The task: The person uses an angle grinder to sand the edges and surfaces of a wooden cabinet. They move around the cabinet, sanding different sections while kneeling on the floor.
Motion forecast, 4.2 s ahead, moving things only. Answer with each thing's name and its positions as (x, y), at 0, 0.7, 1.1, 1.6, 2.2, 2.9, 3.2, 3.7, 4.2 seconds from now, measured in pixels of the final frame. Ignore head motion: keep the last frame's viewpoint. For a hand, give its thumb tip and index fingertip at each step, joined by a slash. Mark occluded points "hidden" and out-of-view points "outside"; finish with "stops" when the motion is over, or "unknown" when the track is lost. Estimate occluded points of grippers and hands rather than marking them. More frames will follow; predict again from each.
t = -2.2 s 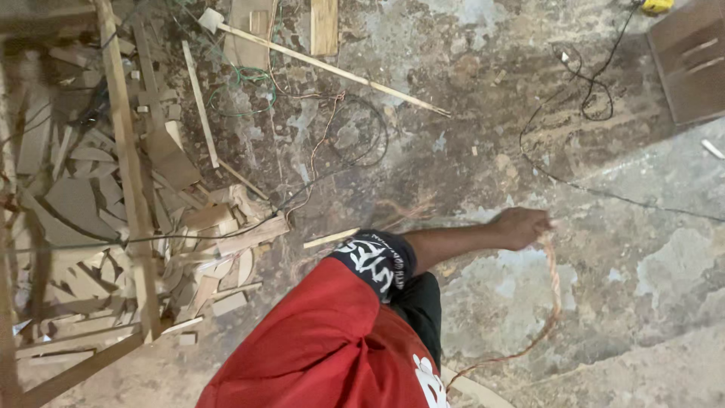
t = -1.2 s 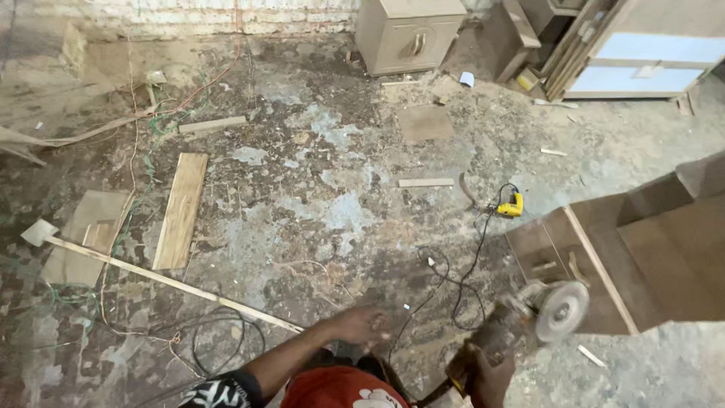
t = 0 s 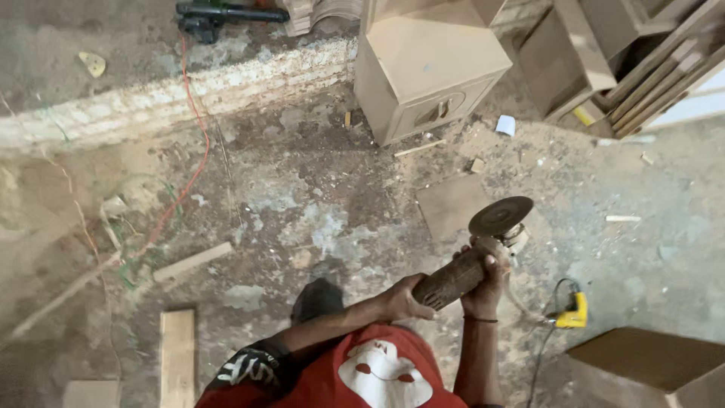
angle grinder with sanding disc: (464, 272) (421, 121) (395, 93) (371, 54) (347, 83) (359, 93) stops
left hand: (434, 314)/(434, 288) (368, 116)/(378, 106) (349, 49)/(350, 50) (343, 0)/(360, 2) (333, 58)/(344, 51) (338, 72)/(363, 76) stops
right hand: (492, 258)/(478, 238) (448, 125)/(445, 124) (420, 110)/(418, 110) (388, 92)/(390, 95) (360, 106)/(364, 109) (365, 101)/(365, 108) stops

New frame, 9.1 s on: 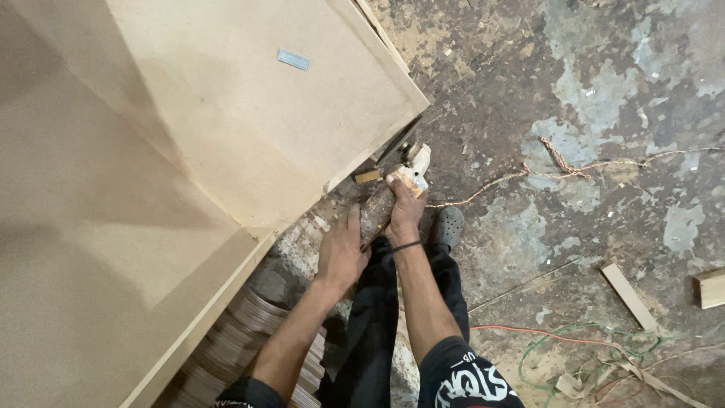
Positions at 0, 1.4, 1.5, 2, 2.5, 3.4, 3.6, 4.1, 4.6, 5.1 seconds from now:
angle grinder with sanding disc: (390, 193) (389, 186) (389, 186) (384, 179) (385, 161) (389, 149) (385, 143) (382, 147) (372, 154) (426, 209)
left hand: (367, 249)/(354, 204) (364, 241)/(354, 196) (364, 237)/(354, 193) (359, 226)/(347, 185) (362, 205)/(354, 170) (369, 190)/(364, 157) (365, 182)/(360, 149) (363, 189)/(355, 150) (361, 203)/(344, 169) (418, 258)/(402, 217)
right hand: (393, 178)/(407, 170) (390, 172)/(410, 166) (390, 170)/(411, 165) (385, 166)/(409, 158) (388, 148)/(403, 144) (394, 136)/(397, 132) (390, 128)/(393, 124) (384, 134)/(401, 132) (369, 155)/(401, 146) (425, 199)/(453, 192)

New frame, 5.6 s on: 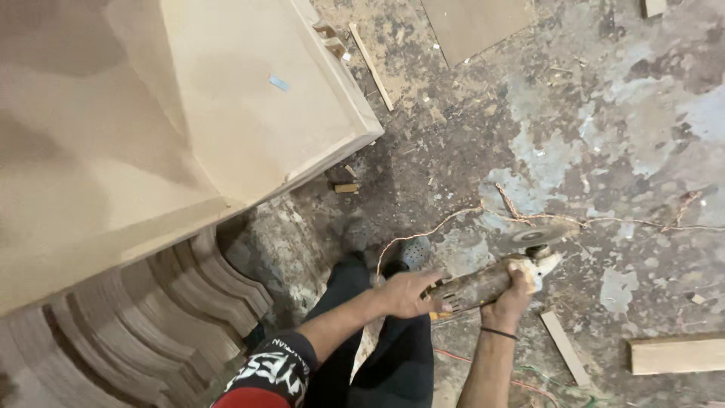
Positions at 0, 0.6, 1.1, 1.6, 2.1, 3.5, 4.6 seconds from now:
angle grinder with sanding disc: (492, 278) (525, 119) outside outside outside outside outside
left hand: (447, 310)/(446, 269) (362, 116)/(348, 75) (362, 122)/(349, 97) (372, 100)/(339, 101) (365, 86)/(322, 103) outside outside
right hand: (512, 268)/(515, 260) (547, 74)/(529, 78) outside outside outside outside outside

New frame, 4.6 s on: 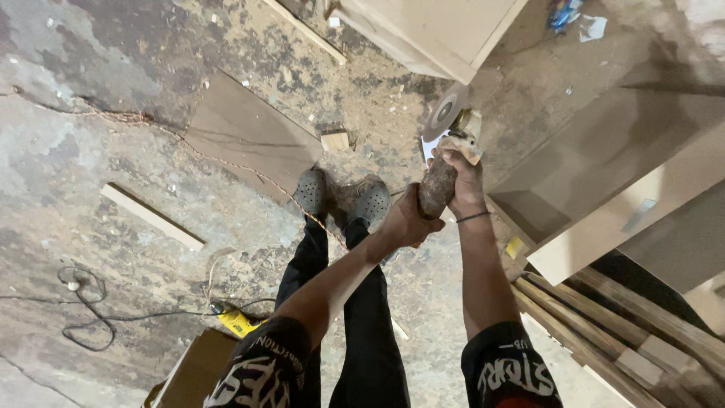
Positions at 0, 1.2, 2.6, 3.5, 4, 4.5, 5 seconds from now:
angle grinder with sanding disc: (445, 164) (451, 161) (458, 140) (448, 152) (447, 151) (448, 149) (456, 136)
left hand: (445, 221)/(424, 185) (450, 220)/(428, 184) (443, 188)/(444, 150) (437, 202)/(435, 157) (433, 200)/(433, 156) (434, 200)/(432, 157) (442, 188)/(438, 149)
right hand: (448, 150)/(444, 140) (450, 150)/(449, 138) (460, 129)/(475, 115) (449, 142)/(459, 125) (449, 141)/(456, 124) (452, 138)/(460, 122) (460, 123)/(465, 111)

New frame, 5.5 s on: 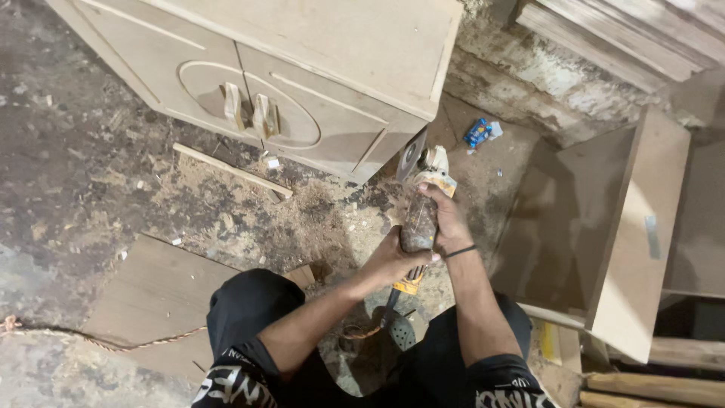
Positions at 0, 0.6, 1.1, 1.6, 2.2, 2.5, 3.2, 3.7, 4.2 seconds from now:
angle grinder with sanding disc: (424, 207) (433, 205) (421, 212) (400, 220) (380, 230) (378, 233) (380, 231) (399, 222) (432, 205)
left hand: (438, 257)/(415, 230) (442, 267)/(419, 231) (425, 271)/(409, 235) (411, 265)/(383, 225) (429, 319)/(409, 276) (420, 326)/(403, 287) (414, 329)/(399, 289) (415, 323)/(399, 277) (433, 321)/(423, 298)
right hand: (422, 189)/(419, 185) (433, 187)/(439, 173) (420, 196)/(423, 183) (399, 207)/(395, 203) (380, 214)/(382, 205) (379, 212)/(381, 205) (382, 210)/(382, 202) (400, 197)/(399, 190) (436, 178)/(440, 159)

